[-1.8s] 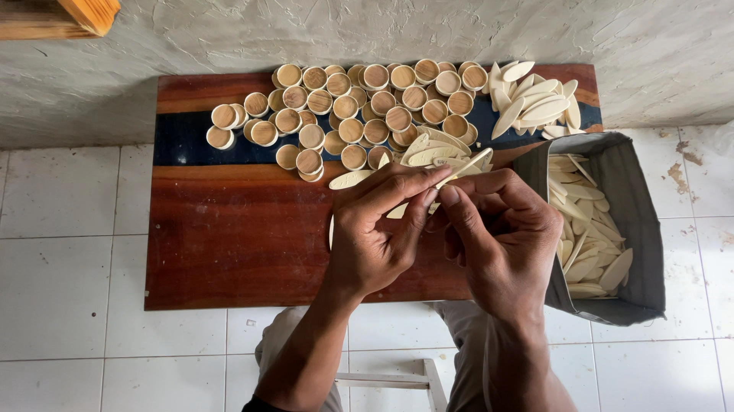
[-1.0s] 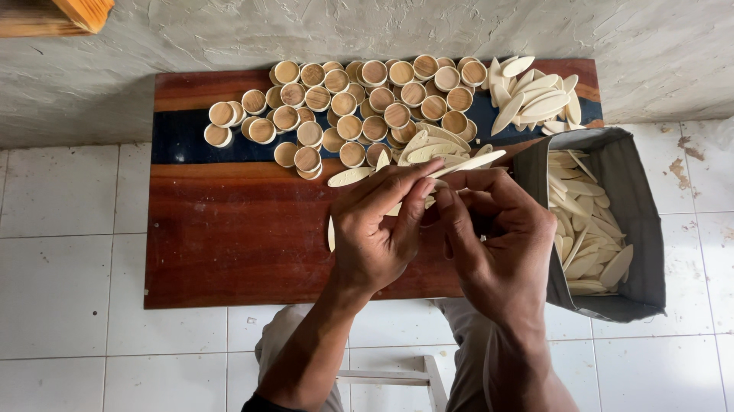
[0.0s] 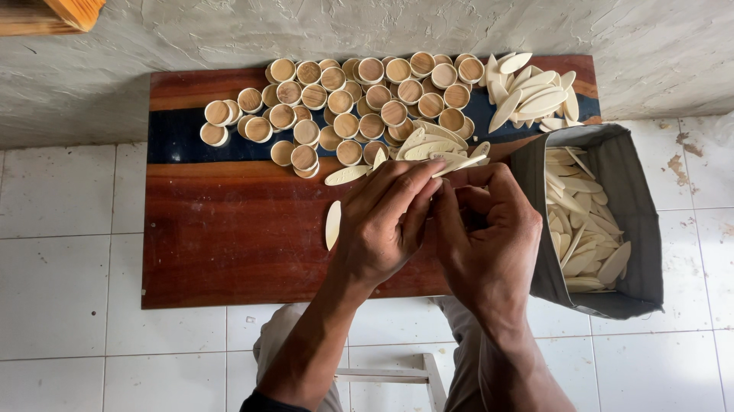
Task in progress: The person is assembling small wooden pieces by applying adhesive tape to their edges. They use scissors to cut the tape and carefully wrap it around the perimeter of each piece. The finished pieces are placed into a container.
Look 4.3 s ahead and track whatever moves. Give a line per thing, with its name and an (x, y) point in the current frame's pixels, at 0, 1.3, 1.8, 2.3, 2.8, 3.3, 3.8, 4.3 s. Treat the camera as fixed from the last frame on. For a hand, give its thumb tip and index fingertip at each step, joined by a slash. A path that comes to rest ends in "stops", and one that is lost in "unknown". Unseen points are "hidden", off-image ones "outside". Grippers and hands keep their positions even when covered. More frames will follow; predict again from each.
flat oval wooden piece: (461, 165) (474, 152) hidden hidden hidden hidden hidden hidden
roll of adhesive tape: hidden (455, 211) (458, 207) (441, 216) (434, 208) (426, 212) (408, 187) (417, 214)
left hand: (432, 180)/(443, 160) (463, 207)/(467, 145) (448, 205)/(464, 140) (438, 184)/(458, 137) (429, 176)/(451, 127) (415, 181)/(440, 134) (405, 166)/(405, 162) (412, 185)/(438, 173)
right hand: (444, 185)/(449, 199) (469, 157)/(470, 175) (465, 158)/(463, 169) (456, 156)/(450, 180) (440, 159)/(436, 171) (458, 165)/(454, 148) (461, 157)/(455, 150) (462, 151)/(456, 144)

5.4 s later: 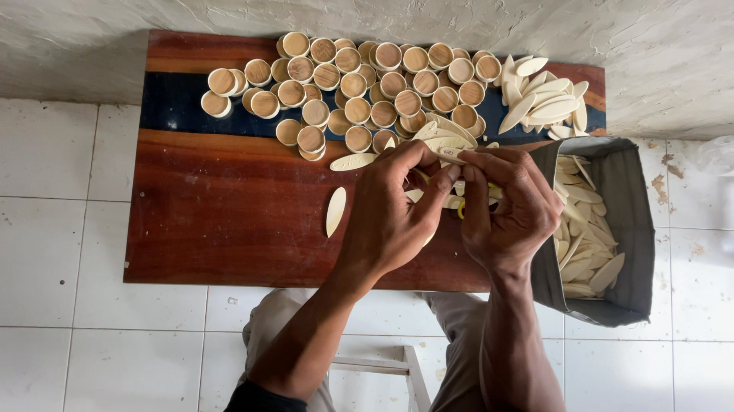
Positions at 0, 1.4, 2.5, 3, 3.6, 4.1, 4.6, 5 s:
flat oval wooden piece: (468, 166) (455, 170) (449, 170) stops
left hand: (453, 170)/(441, 184) (463, 183)/(434, 156) (455, 181)/(426, 159) (452, 187)/(423, 144) (452, 183)/(421, 154) (453, 182)/(423, 153) (454, 182)/(421, 160) (448, 179)/(416, 153)
right hand: (470, 157)/(463, 156) (490, 180)/(479, 170) (482, 186)/(476, 173) (484, 178)/(486, 174) (481, 180)/(482, 176) (481, 181)/(483, 179) (480, 184)/(481, 179) (465, 175)/(466, 173)

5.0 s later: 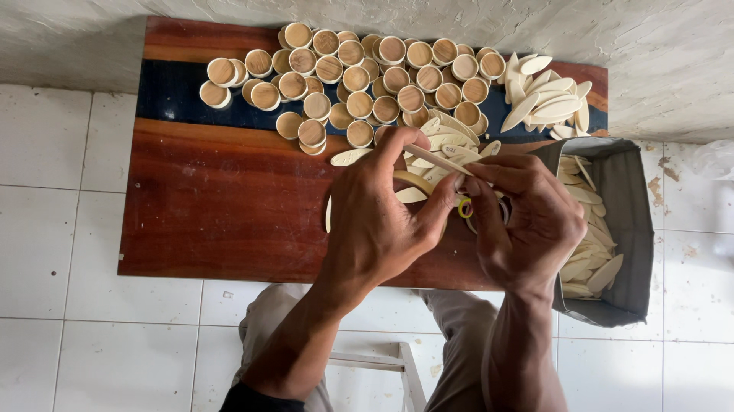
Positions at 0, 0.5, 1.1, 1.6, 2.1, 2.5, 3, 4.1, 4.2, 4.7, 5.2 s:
left hand: (457, 180)/(424, 152) (456, 186)/(433, 149) (458, 183)/(431, 158) (461, 181)/(437, 155) (458, 188)/(438, 161) (457, 188)/(428, 165) (456, 188)/(428, 164) (455, 187)/(423, 166) (452, 193)/(422, 166) (445, 185)/(417, 162) (448, 185)/(416, 167)
right hand: (473, 175)/(474, 173) (483, 178)/(484, 178) (484, 179)/(482, 180) (475, 178)/(476, 176) (484, 184)/(488, 184) (483, 189)/(487, 188) (484, 192)/(487, 187) (475, 179)/(473, 180) stops

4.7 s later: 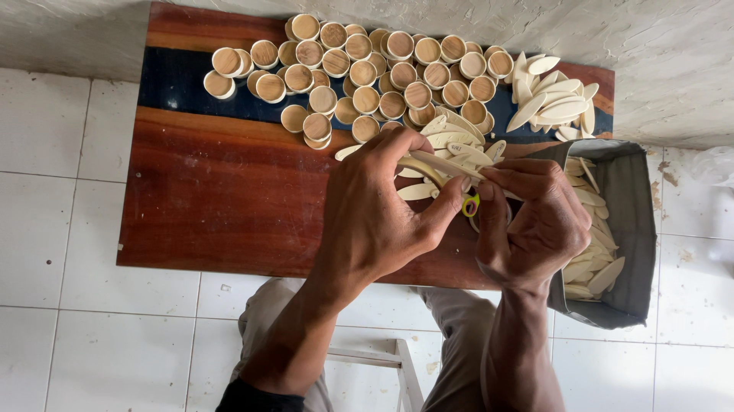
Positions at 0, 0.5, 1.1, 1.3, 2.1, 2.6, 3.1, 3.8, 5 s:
flat oval wooden piece: (470, 175) (471, 177) (466, 176) (471, 177) (481, 172) (491, 178) (480, 176) (474, 177) (480, 182)
left hand: (458, 183)/(429, 158) (461, 182)/(429, 163) (459, 176)/(427, 162) (459, 187)/(430, 165) (439, 179)/(434, 151) (460, 179)/(426, 167) (458, 172)/(419, 164) (463, 173)/(421, 166) (464, 176)/(419, 174)
right hand: (490, 175)/(488, 179) (491, 179)/(490, 181) (476, 175)/(473, 169) (482, 174)/(482, 174) (494, 171)/(491, 169) (501, 174)/(496, 171) (489, 170)/(480, 166) (475, 178)/(465, 181) (481, 175)/(470, 175)

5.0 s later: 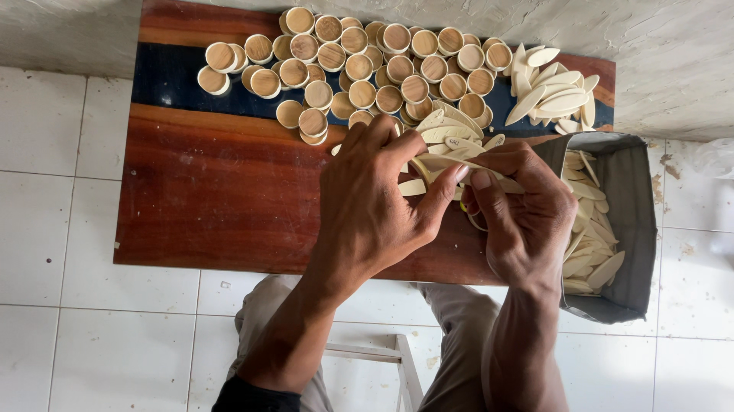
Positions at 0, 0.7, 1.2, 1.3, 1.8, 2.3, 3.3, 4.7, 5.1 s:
flat oval wooden piece: (477, 176) (478, 179) (475, 179) (477, 180) (478, 181) (477, 181) (472, 180) (457, 191) (461, 189)
left hand: (460, 170)/(415, 168) (460, 171)/(421, 169) (453, 179)/(424, 174) (454, 181)/(431, 170) (455, 177)/(432, 165) (452, 178)/(430, 169) (448, 174)/(426, 170) (435, 184)/(397, 198) (432, 180)/(403, 196)
right hand: (478, 169)/(468, 169) (479, 171)/(468, 167) (471, 172)/(465, 175) (478, 173)/(470, 174) (477, 172)/(469, 173) (476, 173)/(468, 173) (469, 175)/(464, 175) (459, 187)/(452, 192) (461, 181)/(456, 187)

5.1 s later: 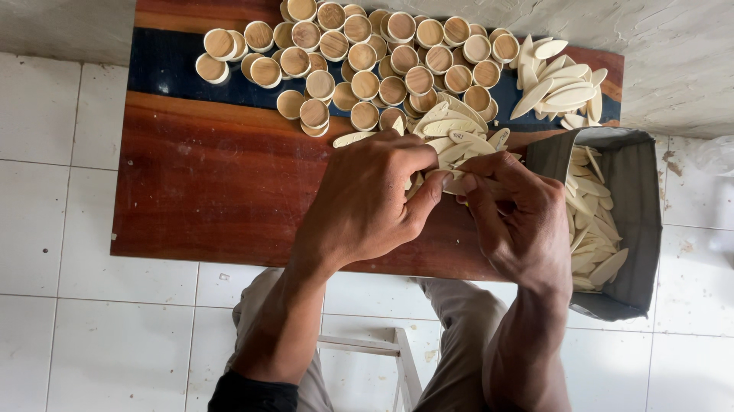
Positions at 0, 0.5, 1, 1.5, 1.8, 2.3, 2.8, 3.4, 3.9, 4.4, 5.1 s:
flat oval wooden piece: (469, 184) (469, 184) (476, 186) (484, 182) (483, 182) (488, 182) (482, 191) (475, 181) (477, 184) (480, 188) (476, 180)
left hand: (439, 175)/(409, 191) (440, 173)/(411, 191) (446, 179)/(417, 194) (444, 174)/(425, 185) (443, 173)/(423, 185) (447, 166)/(432, 182) (449, 176)/(431, 190) (432, 173)/(412, 190) (438, 165)/(424, 184) (443, 179)/(422, 188) (438, 166)/(413, 188)
right hand: (469, 176)/(463, 183) (468, 174)/(463, 182) (463, 181)/(463, 185) (471, 173)/(474, 177) (473, 174)/(474, 178) (475, 172)/(477, 176) (463, 182)/(465, 183) (467, 174)/(468, 182) (468, 170)/(458, 165) (463, 178)/(465, 179) (464, 166)/(465, 167)

